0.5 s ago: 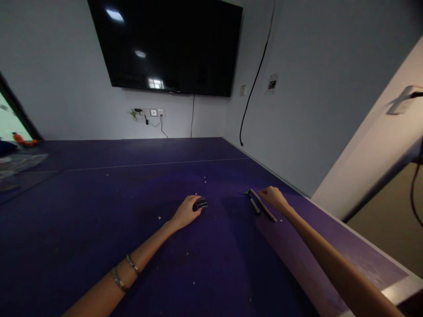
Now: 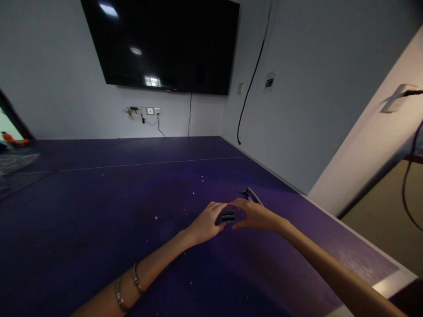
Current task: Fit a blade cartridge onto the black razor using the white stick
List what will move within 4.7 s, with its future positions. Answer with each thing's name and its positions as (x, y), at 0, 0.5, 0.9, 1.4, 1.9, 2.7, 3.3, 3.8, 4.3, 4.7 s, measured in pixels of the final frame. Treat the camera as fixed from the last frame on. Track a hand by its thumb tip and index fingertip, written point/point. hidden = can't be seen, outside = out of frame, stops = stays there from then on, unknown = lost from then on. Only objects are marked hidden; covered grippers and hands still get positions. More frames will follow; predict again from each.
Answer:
clear pack of blade cartridges: (228, 216) (246, 212) (271, 198) (265, 197) stops
left hand: (225, 223)/(230, 205) (230, 223)/(231, 204) (201, 216)/(205, 207) (195, 218)/(200, 211) (190, 219)/(196, 212) (142, 209)/(148, 203) stops
right hand: (235, 228)/(226, 206) (250, 221)/(241, 206) (274, 202)/(270, 194) (270, 201)/(262, 193) (270, 201)/(262, 191) (232, 193)/(227, 190) (222, 201)/(221, 195) stops

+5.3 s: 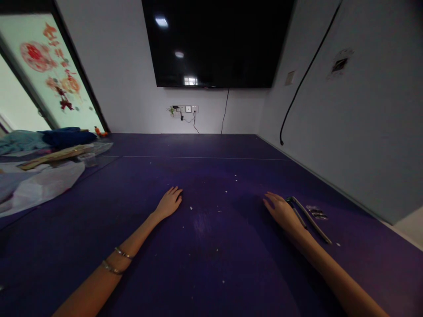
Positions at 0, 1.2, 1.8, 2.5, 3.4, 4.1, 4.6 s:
black and silver razor: (297, 213) (270, 196) (244, 207) (211, 204) stops
white toothbrush-like stick: (311, 220) (311, 220) (311, 220) (311, 220) (310, 219) (271, 210) (226, 206)
left hand: (181, 197)/(182, 191) (229, 197)/(230, 202) (248, 199)/(243, 212) (214, 196)/(211, 200) (213, 207)/(205, 212) stops
right hand: (267, 200)/(263, 195) (275, 205)/(273, 205) (248, 217)/(246, 215) (288, 223)/(285, 225) (312, 220)/(321, 227) (270, 212)/(274, 221) (225, 207)/(229, 212)

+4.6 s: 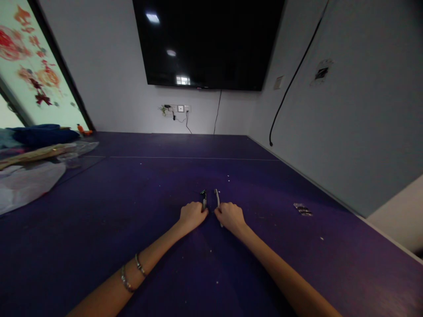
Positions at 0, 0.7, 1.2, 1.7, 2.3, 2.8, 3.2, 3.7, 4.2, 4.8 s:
clear pack of blade cartridges: (303, 210) (303, 210) (303, 210) (305, 209) (300, 207) (241, 201) (226, 200) stops
left hand: (207, 209)/(202, 213) (207, 209)/(202, 213) (195, 196)/(193, 201) (192, 197)/(192, 200) (192, 198)/(192, 200) (192, 198)/(193, 201) (192, 199)/(193, 201) (192, 200)/(193, 202) (192, 197)/(192, 197) (183, 195)/(179, 188)
right hand: (219, 208)/(222, 213) (214, 210)/(218, 214) (253, 199)/(253, 200) (303, 211)/(306, 205) (297, 210)/(300, 204) (239, 205)/(242, 197) (224, 204)/(228, 197) (224, 205)/(225, 192) (236, 198)/(232, 195) (243, 199)/(241, 193)

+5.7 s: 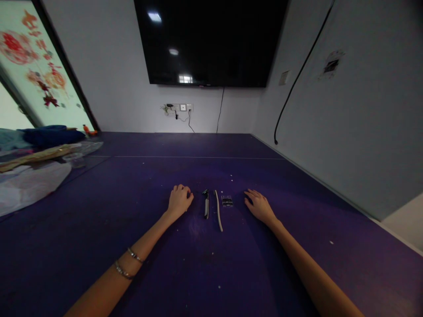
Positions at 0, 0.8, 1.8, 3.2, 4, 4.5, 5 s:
black and silver razor: (206, 205) (201, 201) (187, 197) (197, 189) (210, 197) stops
white toothbrush-like stick: (218, 211) (218, 211) (218, 211) (218, 211) (218, 211) (219, 210) (231, 189)
left hand: (192, 194)/(190, 193) (204, 192)/(203, 198) (195, 189)/(192, 195) (200, 186)/(204, 189) (214, 195)/(211, 191) stops
right hand: (246, 199)/(244, 192) (246, 199)/(244, 192) (246, 199)/(244, 193) (246, 199)/(245, 193) (247, 193)/(245, 190) (217, 215)/(222, 220) (233, 196)/(232, 204)

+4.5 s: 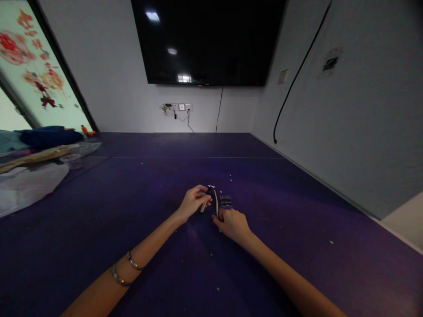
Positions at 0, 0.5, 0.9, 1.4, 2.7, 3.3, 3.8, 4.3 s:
white toothbrush-like stick: (217, 210) (229, 189) (251, 178) (241, 189) (235, 194) (239, 195) (243, 193) (242, 191)
left hand: (211, 197)/(208, 192) (212, 196)/(208, 192) (213, 198)/(210, 193) (216, 202)/(213, 197) (217, 204)/(215, 200) stops
right hand: (216, 215)/(221, 221) (232, 196)/(231, 204) (253, 184)/(246, 181) (244, 191)/(240, 190) (241, 194)/(237, 191) (243, 195)/(238, 193) stops

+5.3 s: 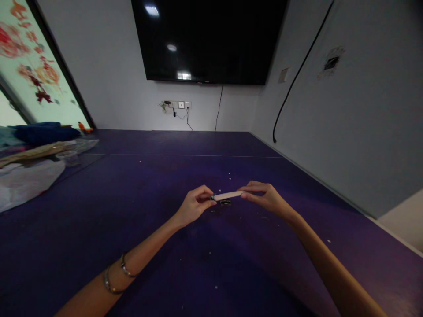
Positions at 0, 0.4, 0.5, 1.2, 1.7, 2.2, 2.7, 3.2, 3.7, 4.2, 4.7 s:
black and silver razor: (211, 198) (210, 198) (211, 198) (211, 198) (200, 186) (202, 187) (205, 189) (208, 192) stops
white toothbrush-like stick: (239, 194) (237, 192) (238, 189) (239, 190) (233, 185) (221, 206) (223, 213) (225, 209) (226, 210) (222, 217) (224, 217)
left hand: (217, 203)/(212, 200) (217, 202)/(212, 199) (217, 202)/(212, 199) (217, 201)/(211, 198) (206, 187)/(206, 187) (205, 186)/(207, 191) (208, 190)/(211, 195) (210, 192)/(212, 197) stops
right hand: (242, 194)/(237, 192) (242, 193)/(238, 192) (243, 192)/(238, 191) (243, 192)/(241, 191) (232, 186)/(232, 194) (221, 207)/(219, 215) (223, 213)/(221, 221) (224, 212)/(223, 220) (224, 212)/(224, 221) (222, 216)/(220, 224) (224, 217)/(220, 226)

